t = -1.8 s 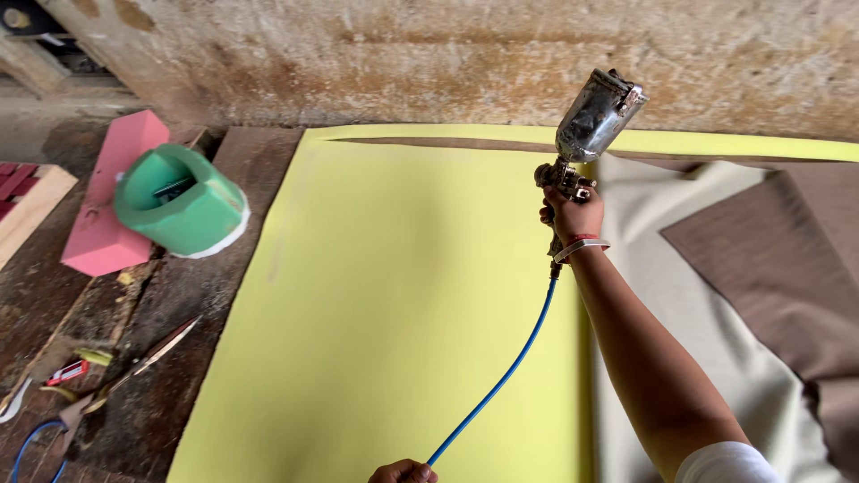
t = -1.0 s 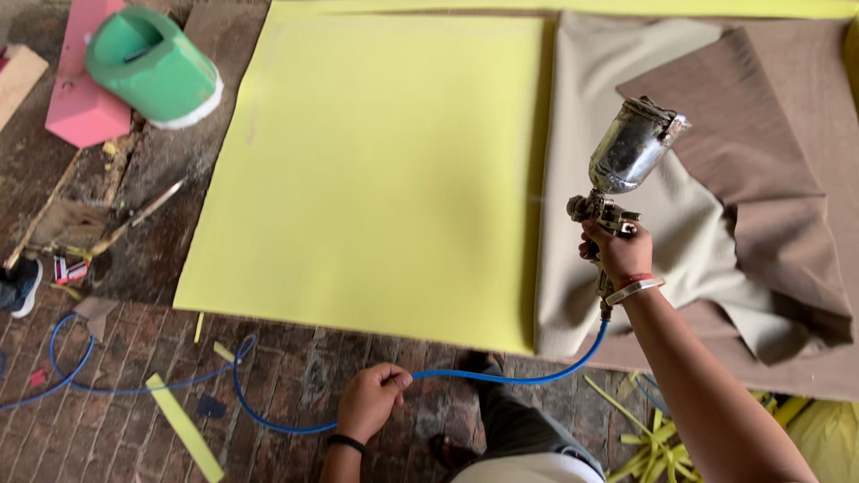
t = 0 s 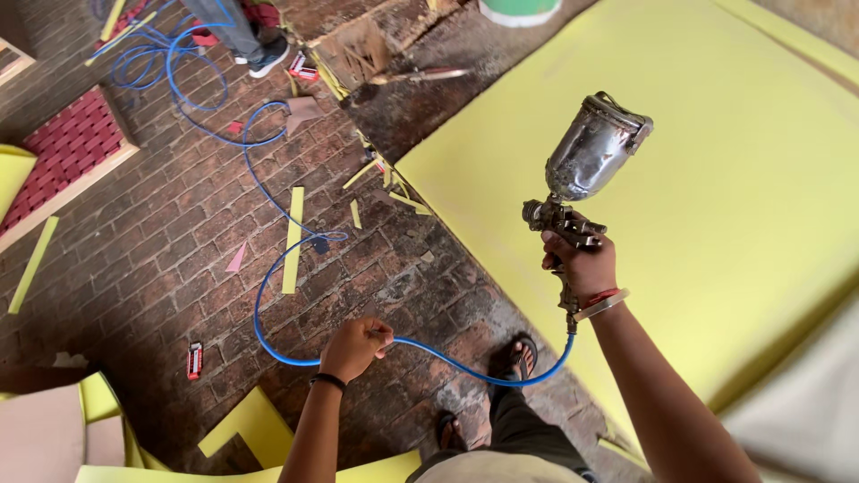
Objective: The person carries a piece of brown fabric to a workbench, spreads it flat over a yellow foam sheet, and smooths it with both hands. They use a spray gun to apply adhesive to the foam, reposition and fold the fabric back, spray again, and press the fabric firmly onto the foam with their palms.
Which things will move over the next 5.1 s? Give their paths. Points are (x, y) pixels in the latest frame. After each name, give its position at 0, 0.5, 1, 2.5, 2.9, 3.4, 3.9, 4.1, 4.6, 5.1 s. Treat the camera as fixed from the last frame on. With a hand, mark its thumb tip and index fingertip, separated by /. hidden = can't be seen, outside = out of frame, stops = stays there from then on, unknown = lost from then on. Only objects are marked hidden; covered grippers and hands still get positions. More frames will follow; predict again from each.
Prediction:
metal spray gun: (577, 195) (719, 221) (852, 199) outside (687, 337) (750, 382) (849, 223) (774, 114) (467, 48) (466, 59)
blue air hose: (416, 345) (512, 318) (509, 279) (575, 451) (481, 367) (468, 333) (462, 264) (448, 232) (329, 169) (333, 151)
left hand: (389, 336)/(389, 339) (490, 308)/(488, 309) (484, 268)/(479, 270) (554, 408)/(551, 401) (472, 344)/(470, 337) (460, 318)/(462, 311) (443, 253)/(441, 252) (423, 219)/(421, 221) (364, 150)/(366, 154) (405, 137)/(411, 142)
right hand: (550, 236)/(557, 215) (670, 272)/(675, 268) (752, 236)/(778, 223) outside (626, 364)/(640, 341) (668, 395)/(701, 399) (740, 253)/(770, 248) (700, 163)/(724, 158) (454, 94)/(471, 100) (458, 107)/(477, 116)

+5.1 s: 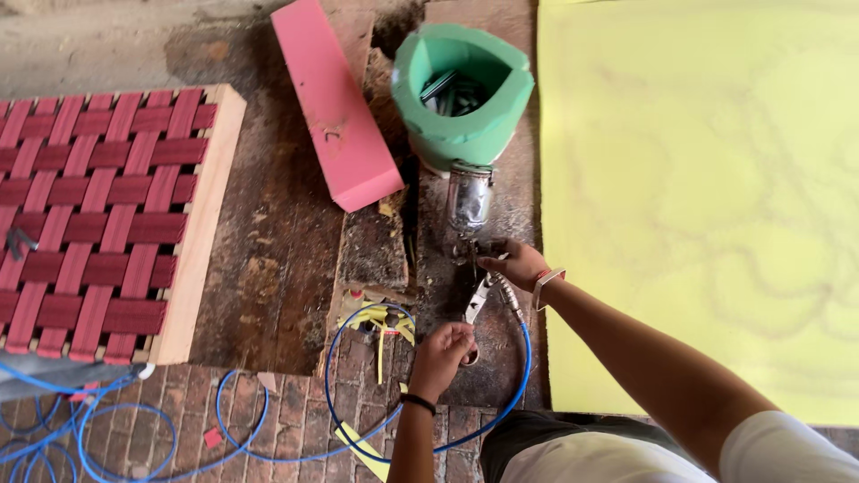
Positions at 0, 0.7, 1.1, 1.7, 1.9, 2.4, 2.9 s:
metal spray gun: (470, 225) (497, 226) stops
blue air hose: (456, 441) (559, 392) stops
left hand: (471, 335)/(474, 330) (807, 382)/(803, 379) outside outside outside outside outside
right hand: (481, 259)/(491, 244) outside outside outside outside outside outside

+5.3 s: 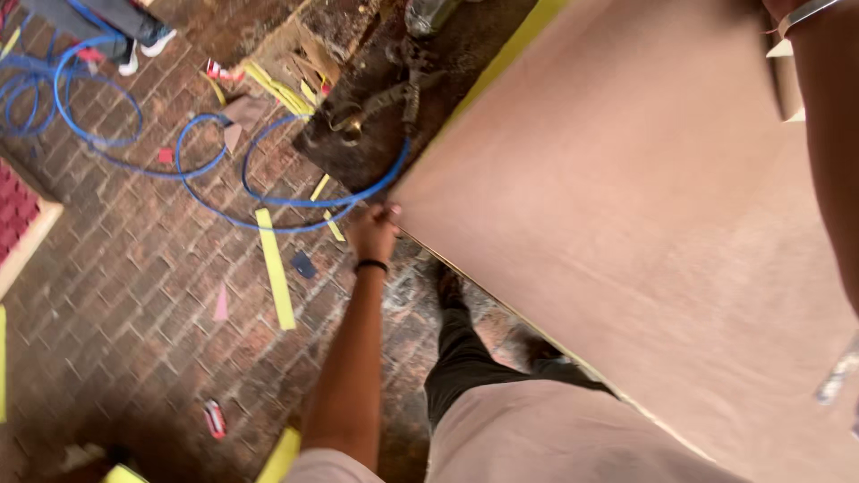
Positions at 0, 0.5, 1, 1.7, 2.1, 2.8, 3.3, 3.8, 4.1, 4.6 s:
brown fabric with beige backing: (644, 215) (594, 207) (591, 190) (775, 310) (845, 309) (819, 228) (709, 180) (684, 161) (704, 149) (694, 126)
left hand: (400, 198)/(397, 205) (409, 231)/(402, 237) (555, 283)/(571, 248) (568, 318)/(592, 287) (712, 283)/(737, 247) (831, 87)/(827, 40) (668, 173)/(659, 136) (579, 53)/(574, 16) (613, 95)/(617, 58) (650, 7)/outside

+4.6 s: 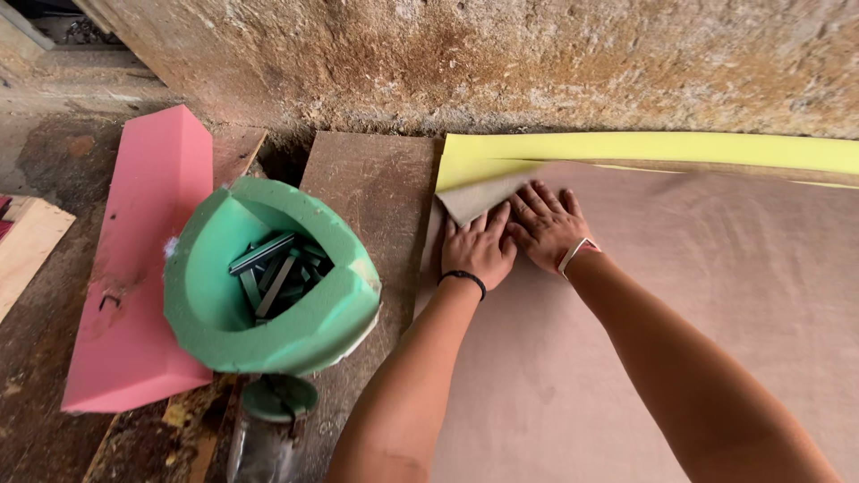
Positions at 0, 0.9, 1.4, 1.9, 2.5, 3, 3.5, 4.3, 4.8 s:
brown fabric with beige backing: (631, 329) (618, 348) (618, 348) (618, 348) (618, 348) (618, 348) (618, 348) (674, 370) (640, 380)
left hand: (508, 239)/(501, 207) (468, 191)/(456, 160) (787, 325)/(738, 267) outside/(826, 283) outside outside outside outside outside
right hand: (513, 229)/(513, 195) (704, 218)/(731, 175) (728, 255)/(715, 212) outside outside outside outside outside outside

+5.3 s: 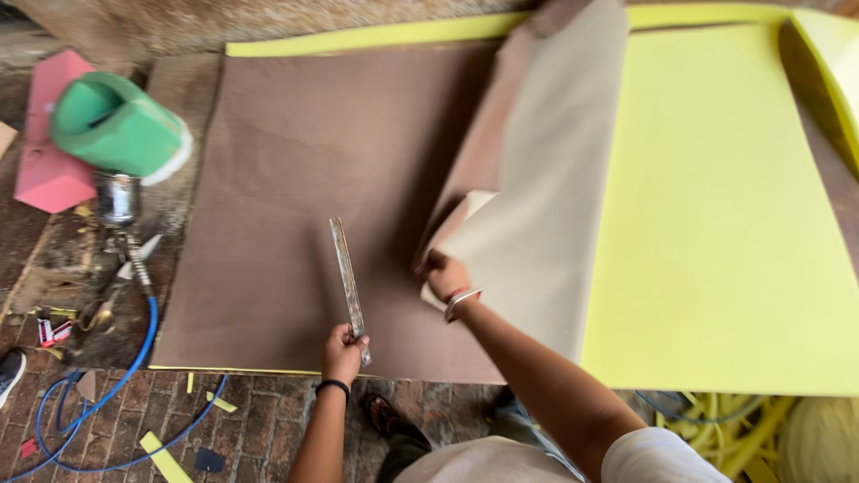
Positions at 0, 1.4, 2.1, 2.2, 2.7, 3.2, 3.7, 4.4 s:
metal spray gun: (121, 221) (105, 222) (113, 213) (135, 207) (437, 227) (649, 209) (647, 105) outside
blue air hose: (127, 376) (127, 376) (116, 407) (143, 397) (356, 408) (439, 364) (472, 309) (604, 273)
brown fabric with beige backing: (429, 215) (373, 223) stops
flat metal ruler: (349, 288) (229, 290) stops
left hand: (369, 330)/(359, 320) (112, 327)/(119, 320) (180, 314)/(181, 296) (207, 309)/(212, 299) (401, 371)/(410, 366) (392, 362)/(387, 370) (414, 326)/(413, 335) (502, 309)/(503, 318)
right hand: (422, 266)/(424, 266) (109, 257)/(145, 231) (148, 244)/(147, 233) (173, 245)/(174, 234) (427, 262)/(440, 253) (614, 227)/(618, 232) (607, 140)/(614, 143) (838, 93)/(843, 98)

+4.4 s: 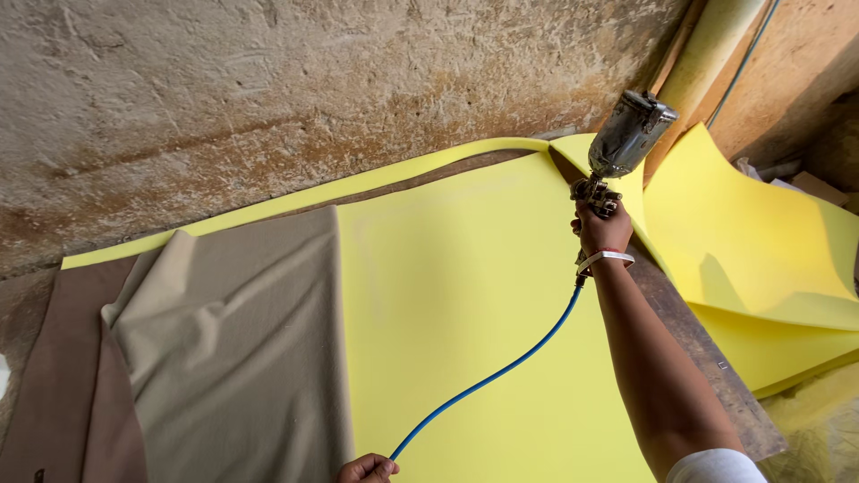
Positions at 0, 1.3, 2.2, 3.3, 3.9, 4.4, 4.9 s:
metal spray gun: (608, 172) outside (651, 450) outside (739, 360) outside outside
blue air hose: (483, 382) outside outside outside outside outside outside
left hand: (393, 456)/(397, 466) outside outside outside outside outside outside
right hand: (579, 202)/(586, 203) outside outside/(627, 467) outside (687, 405)/(708, 383) outside outside

